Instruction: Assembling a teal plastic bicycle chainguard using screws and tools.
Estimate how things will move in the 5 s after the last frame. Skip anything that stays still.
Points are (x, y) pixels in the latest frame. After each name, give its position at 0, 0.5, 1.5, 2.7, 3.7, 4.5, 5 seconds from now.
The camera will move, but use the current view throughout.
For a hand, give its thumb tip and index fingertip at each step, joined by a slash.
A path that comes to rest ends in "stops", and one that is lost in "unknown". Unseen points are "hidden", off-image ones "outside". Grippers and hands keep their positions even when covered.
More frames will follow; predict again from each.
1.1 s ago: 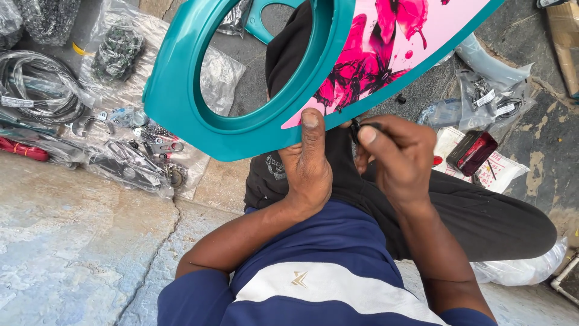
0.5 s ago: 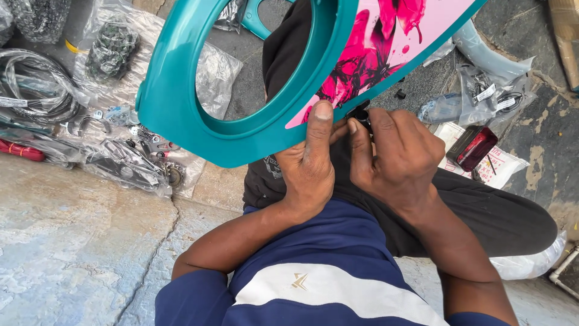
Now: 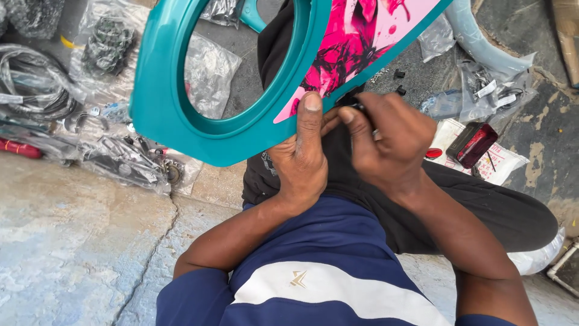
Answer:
teal chainguard with pink butterfly print: (324, 38) (324, 36) (322, 19) (319, 17) outside (349, 17) (342, 7)
small black plastic clamp: (351, 98) (356, 91) (342, 97) (347, 93) (336, 98) (365, 104) (355, 100)
left hand: (312, 99)/(317, 97) (316, 98)/(325, 97) (307, 110)/(315, 101) (310, 112)/(319, 104) (316, 92)/(314, 73) (333, 107)/(338, 92) (322, 113)/(330, 116)
right hand: (346, 106)/(358, 94) (348, 100)/(357, 95) (337, 111)/(356, 87) (348, 108)/(365, 80) (415, 55)/(416, 49) unknown

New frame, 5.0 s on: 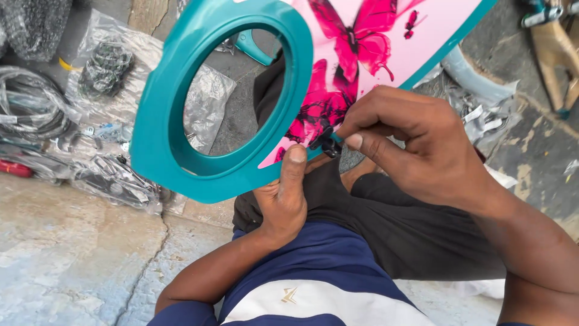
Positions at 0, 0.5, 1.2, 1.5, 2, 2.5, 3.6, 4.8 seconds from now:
teal chainguard with pink butterfly print: (317, 63) (329, 69) (323, 72) (331, 71) (381, 86) (301, 56) (343, 52) (344, 60)
small black plastic clamp: (327, 143) (334, 151) (332, 150) (338, 150) (367, 163) (321, 145) (353, 141) (363, 148)
small silver screw: (342, 142) (340, 140) (330, 140) (328, 137) (324, 133) (321, 129) (356, 125) (361, 131)
left hand: (297, 153)/(305, 156) (307, 157)/(305, 131) (301, 161)/(265, 123) (306, 163)/(274, 122) (329, 167)/(319, 141) (284, 151)/(295, 123) (312, 154)/(321, 137) (321, 158)/(327, 124)
right hand: (358, 138)/(349, 132) (349, 145)/(350, 123) (341, 138)/(341, 120) (344, 136)/(346, 127) (370, 143)/(393, 116) (399, 95)/(401, 89) unknown

